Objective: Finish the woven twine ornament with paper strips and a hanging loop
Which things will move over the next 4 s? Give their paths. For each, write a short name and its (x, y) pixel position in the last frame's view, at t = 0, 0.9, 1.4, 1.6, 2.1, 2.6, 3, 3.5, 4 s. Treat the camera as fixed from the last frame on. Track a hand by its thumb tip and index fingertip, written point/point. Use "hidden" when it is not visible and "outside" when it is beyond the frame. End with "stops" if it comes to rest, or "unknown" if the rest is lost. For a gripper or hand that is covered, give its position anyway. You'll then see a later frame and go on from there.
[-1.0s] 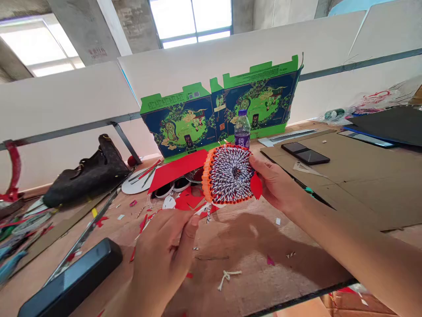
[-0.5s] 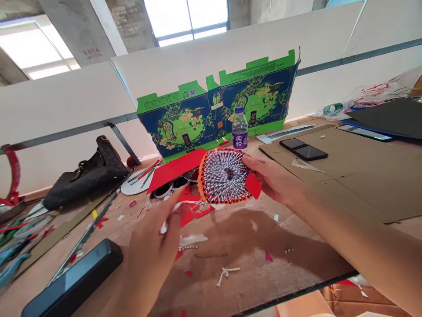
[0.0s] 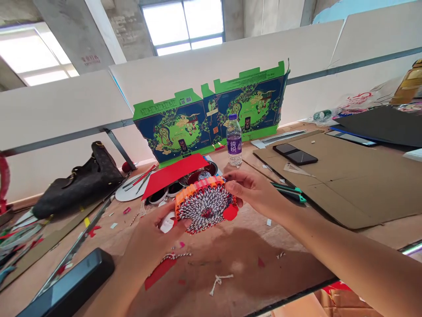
woven twine ornament with orange rim: (203, 205) (173, 199) (171, 195) (169, 197) (172, 207) (214, 214) (218, 208) (219, 223) (211, 213)
short white paper strip: hidden (221, 193) (243, 186) (249, 171) stops
long white paper strip: hidden hidden hidden hidden hidden (182, 217) (190, 208) (154, 207) (161, 213)
long white paper strip: (167, 222) (145, 218) (130, 216) (122, 222) hidden hidden hidden hidden hidden
left hand: (190, 218)/(186, 204) (158, 212)/(157, 199) (148, 206)/(149, 190) (141, 212)/(147, 192) (137, 229)/(147, 211) (162, 231)/(162, 208) (166, 229)/(176, 223) (132, 212)/(135, 209) (159, 215)/(173, 202)
right hand: (223, 184)/(218, 187) (229, 193)/(231, 200) (244, 164)/(240, 161) (220, 221)/(206, 204) (243, 209)/(234, 203) (219, 200)/(209, 193) (224, 194)/(214, 183) (221, 211)/(211, 198) (215, 210)/(210, 197)

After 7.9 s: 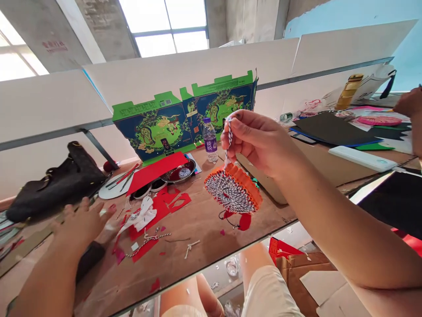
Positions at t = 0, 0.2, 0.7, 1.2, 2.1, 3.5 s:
woven twine ornament with orange rim: (232, 189) (198, 189) (178, 199) (191, 186) (213, 188) (181, 202)
right hand: (228, 121)/(231, 130) (197, 120)/(200, 130) (180, 122)/(176, 133) (185, 109)/(181, 119) (222, 93)/(249, 77) (157, 143)/(161, 149)

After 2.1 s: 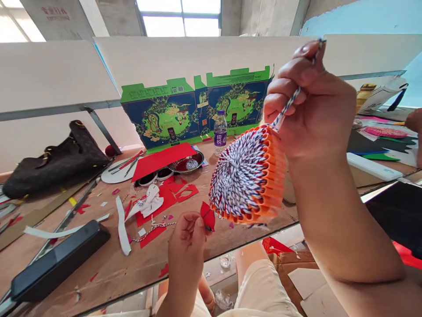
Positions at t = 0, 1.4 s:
woven twine ornament with orange rim: (247, 176) (204, 189)
left hand: (205, 215)/(203, 221) (203, 195)/(193, 186)
right hand: (282, 70)/(329, 51) (192, 123)/(195, 129)

